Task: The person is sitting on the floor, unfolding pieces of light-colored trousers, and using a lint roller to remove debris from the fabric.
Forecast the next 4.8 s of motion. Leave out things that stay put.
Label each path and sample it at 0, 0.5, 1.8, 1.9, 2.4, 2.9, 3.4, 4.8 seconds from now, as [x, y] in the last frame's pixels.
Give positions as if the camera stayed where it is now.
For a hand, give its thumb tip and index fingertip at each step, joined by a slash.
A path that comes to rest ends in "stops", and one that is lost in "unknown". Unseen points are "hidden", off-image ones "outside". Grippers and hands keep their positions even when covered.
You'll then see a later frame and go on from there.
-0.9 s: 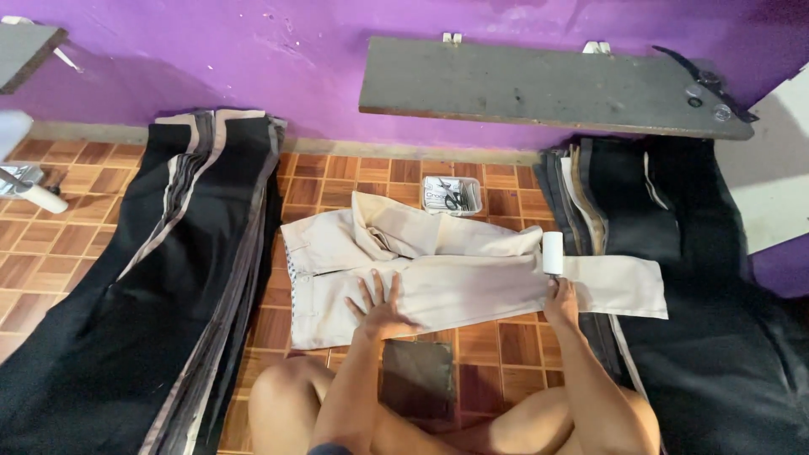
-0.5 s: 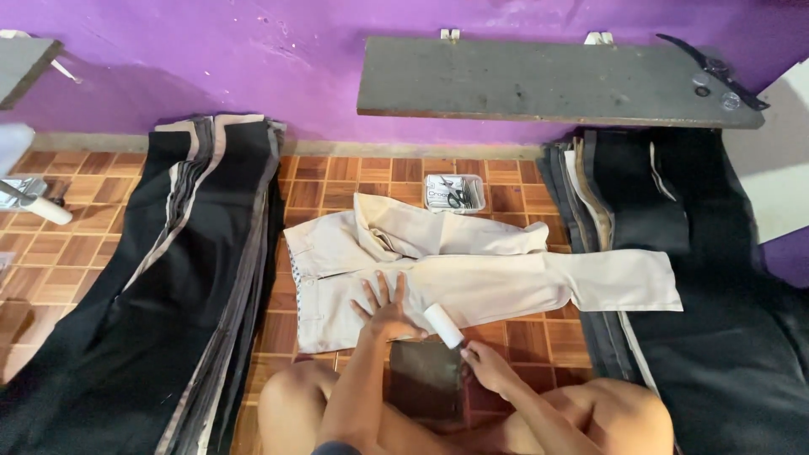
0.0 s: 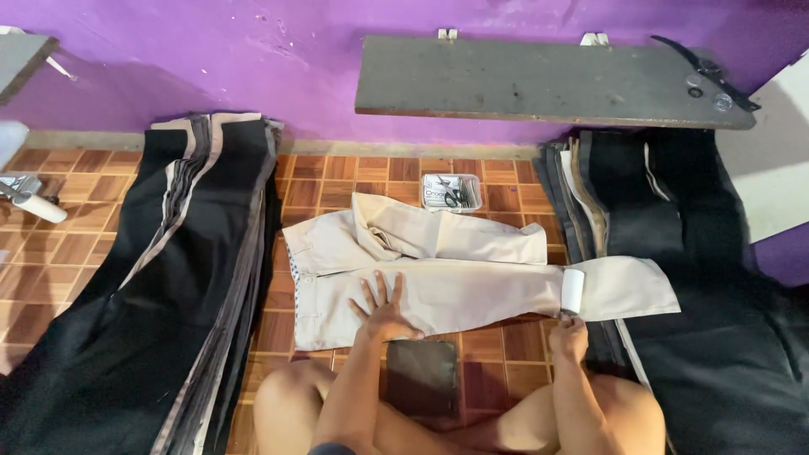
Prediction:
white lint roller: [571, 293] [646, 268] [525, 224] [499, 222] [533, 217] [523, 233] [409, 300] [414, 359]
light beige trousers: [447, 277] [449, 279] [505, 298] [502, 298] [501, 298] [503, 287] [489, 293] [489, 291]
left hand: [424, 336]/[397, 274] [425, 315]/[399, 277] [425, 277]/[423, 277] [422, 284]/[415, 281] [429, 291]/[410, 274] [398, 257]/[402, 257] [385, 298]/[382, 293] [382, 292]/[374, 294]
right hand: [562, 316]/[559, 322] [613, 289]/[627, 290] [516, 247]/[512, 250] [498, 244]/[501, 255] [529, 237]/[535, 244] [522, 264]/[516, 265] [437, 313]/[438, 314] [453, 350]/[445, 343]

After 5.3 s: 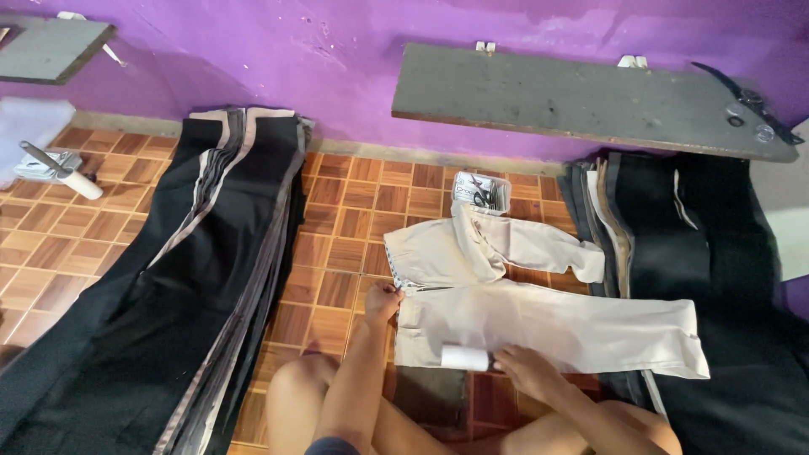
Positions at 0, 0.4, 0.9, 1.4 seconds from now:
white lint roller: [468, 359] [510, 288] [487, 368] [502, 317]
right hand: [503, 365]/[494, 358] [526, 313]/[526, 304] [515, 361]/[515, 361] [531, 341]/[527, 328]

